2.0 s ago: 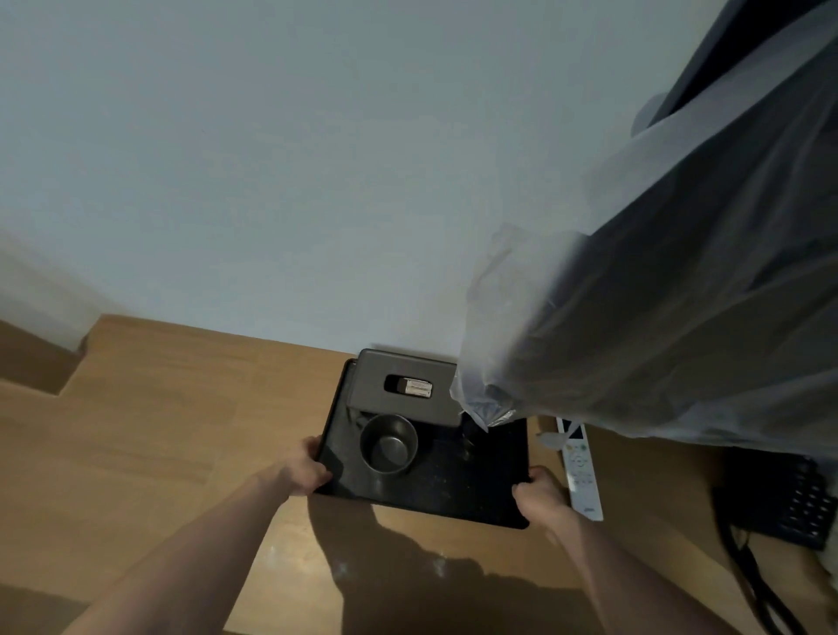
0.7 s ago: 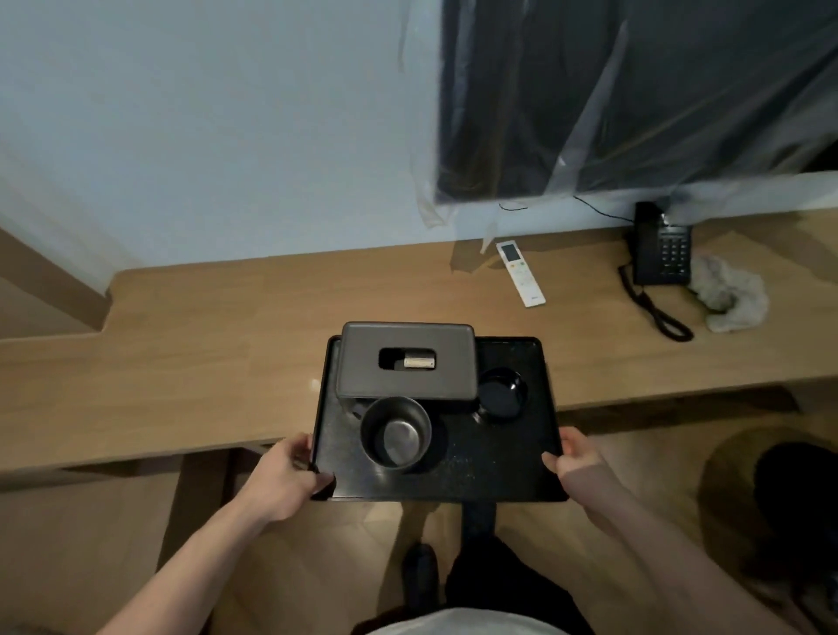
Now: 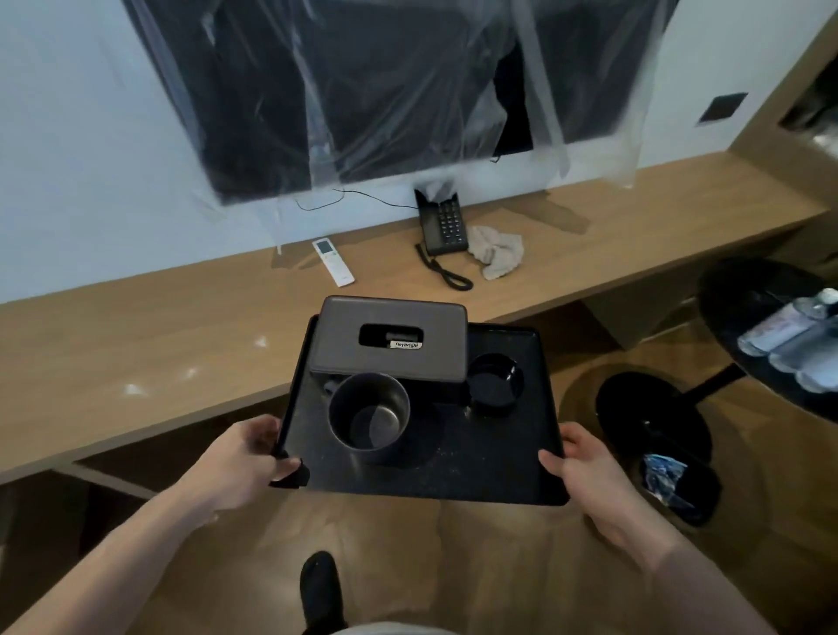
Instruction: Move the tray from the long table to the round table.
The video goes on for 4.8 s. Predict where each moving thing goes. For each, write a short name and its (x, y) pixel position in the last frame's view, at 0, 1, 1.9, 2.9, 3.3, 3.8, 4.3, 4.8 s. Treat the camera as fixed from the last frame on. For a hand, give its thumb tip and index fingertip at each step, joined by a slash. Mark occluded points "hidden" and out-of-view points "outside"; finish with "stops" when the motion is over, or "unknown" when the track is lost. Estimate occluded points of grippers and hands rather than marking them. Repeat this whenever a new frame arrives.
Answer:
black tray with tissue box, mug and ashtray: (424, 411) (809, 408) outside outside outside outside (831, 248) (780, 280)
left hand: (297, 467)/(298, 444) (687, 449)/(676, 426) outside outside outside outside (813, 283)/(819, 276) (773, 299)/(765, 313)
right hand: (536, 453)/(537, 430) outside outside outside outside outside outside (824, 275)/(823, 271)

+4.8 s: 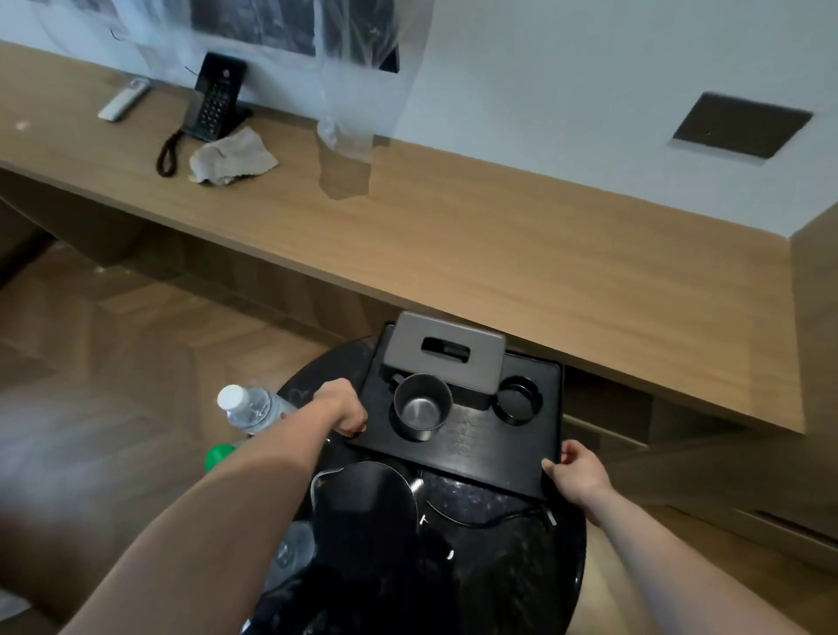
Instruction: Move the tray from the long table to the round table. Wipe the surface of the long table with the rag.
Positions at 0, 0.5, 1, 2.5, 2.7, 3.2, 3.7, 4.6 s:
black tray with tissue box, mug and ashtray: (461, 410) (460, 411) (458, 411) (331, 411) (331, 411) hidden hidden hidden
left hand: (373, 403)/(355, 412) (353, 420)/(351, 407) (349, 385)/(346, 361) outside outside outside outside outside
right hand: (543, 464)/(553, 461) (532, 473)/(552, 462) (521, 461)/(542, 423) outside outside outside outside (178, 188)/(198, 173)

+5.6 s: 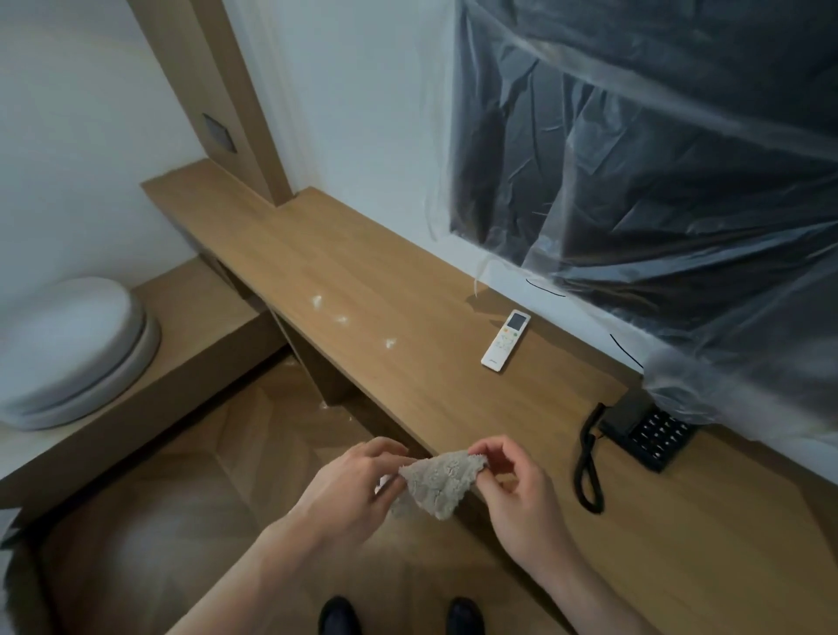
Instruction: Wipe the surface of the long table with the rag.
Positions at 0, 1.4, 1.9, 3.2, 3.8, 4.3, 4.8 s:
grey cloth rag: (441, 481) (463, 431) (468, 441) (365, 372) (372, 325) (346, 332) (341, 340)
left hand: (409, 473)/(425, 461) (240, 341)/(243, 334) (244, 307)/(248, 301) (241, 273)/(256, 244) stops
right hand: (476, 468)/(470, 462) (394, 378)/(432, 381) (406, 408)/(420, 401) (312, 311)/(337, 317) (316, 273)/(331, 269) (296, 288)/(302, 283) (288, 291)/(304, 290)

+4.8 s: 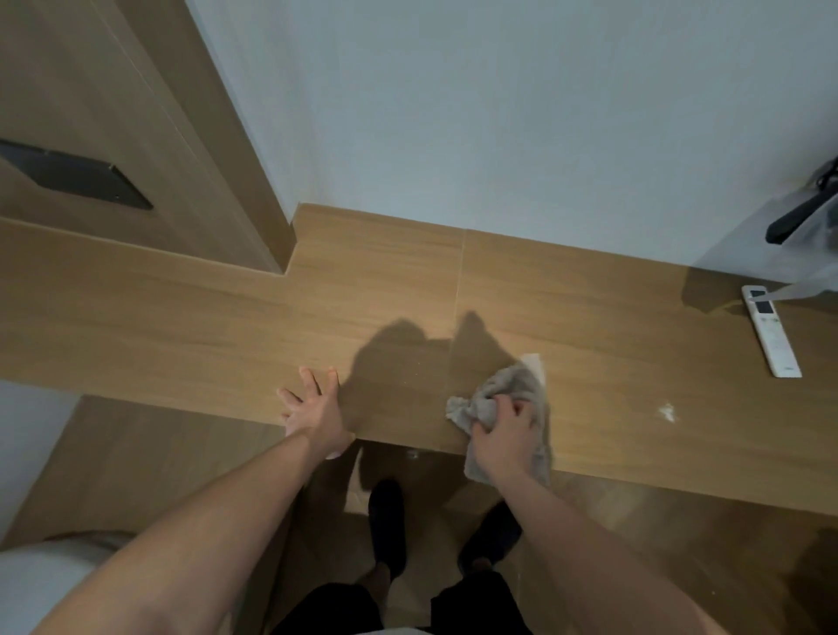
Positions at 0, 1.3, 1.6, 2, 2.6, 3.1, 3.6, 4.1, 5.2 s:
grey cloth rag: (505, 414) (488, 368) (423, 371) (480, 372) (420, 432) (572, 317) (449, 403) (454, 338) (458, 252)
right hand: (477, 423)/(492, 404) (486, 378)/(502, 343) (402, 416)/(392, 382) (501, 395)/(489, 377) (454, 456)/(431, 433) (553, 327)/(549, 332) (468, 428)/(452, 405) (414, 381)/(420, 355) (459, 284)/(466, 249)

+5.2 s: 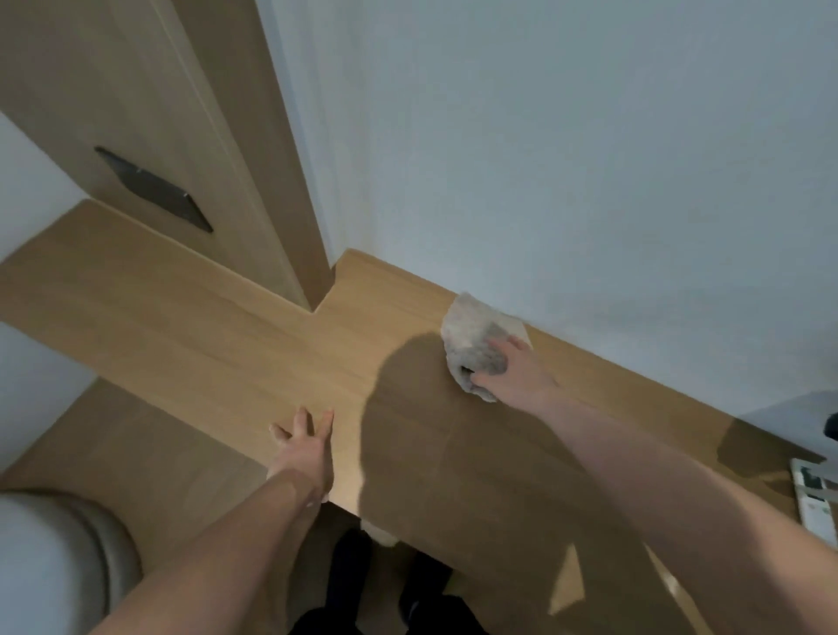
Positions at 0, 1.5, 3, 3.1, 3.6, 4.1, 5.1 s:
grey cloth rag: (481, 340) (521, 420) (355, 450) (360, 447) (350, 476) (310, 383) (426, 490)
left hand: (315, 489)/(329, 404) (310, 484)/(328, 406) (321, 494)/(343, 450) (348, 499)/(369, 449) (331, 491)/(342, 482) (284, 396)/(288, 374) (253, 459)/(260, 403)
right hand: (472, 374)/(491, 337) (479, 441)/(503, 418) (380, 545)/(418, 504) (408, 591)/(448, 550) (455, 620)/(488, 590) (467, 622)/(511, 585) (370, 495)/(427, 456)

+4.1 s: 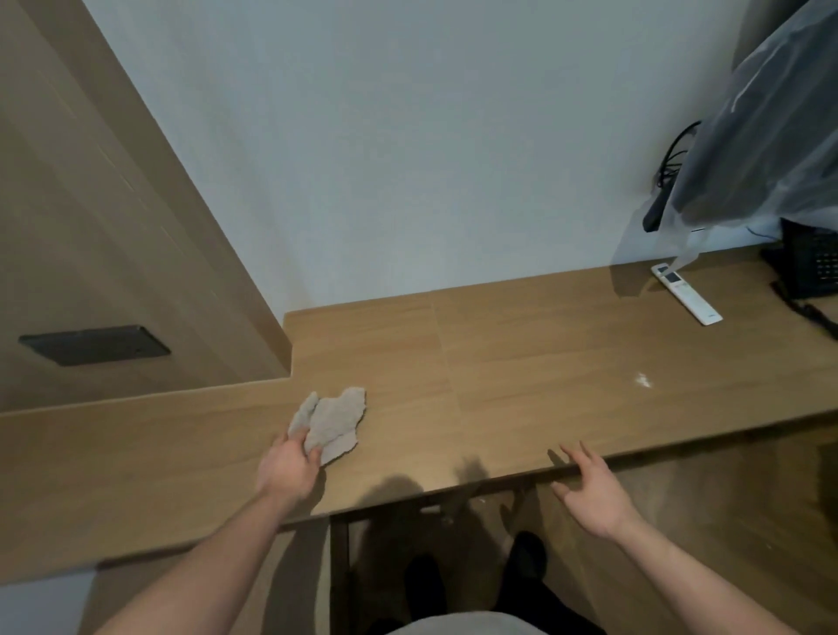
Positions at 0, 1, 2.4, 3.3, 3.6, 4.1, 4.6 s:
grey cloth rag: (329, 422) (466, 430) (473, 449) (490, 444) (457, 431) (584, 417) (693, 371)
left hand: (316, 442)/(306, 428) (320, 515)/(294, 472) (304, 519)/(294, 479) (308, 528)/(294, 468) (308, 534)/(293, 473) (464, 474)/(442, 433) (499, 481)/(469, 432)
right hand: (552, 485)/(561, 444) (432, 461)/(451, 410) (478, 483)/(465, 439) (504, 470)/(488, 430) (466, 456)/(452, 422) (608, 438)/(591, 413) (700, 372)/(698, 372)

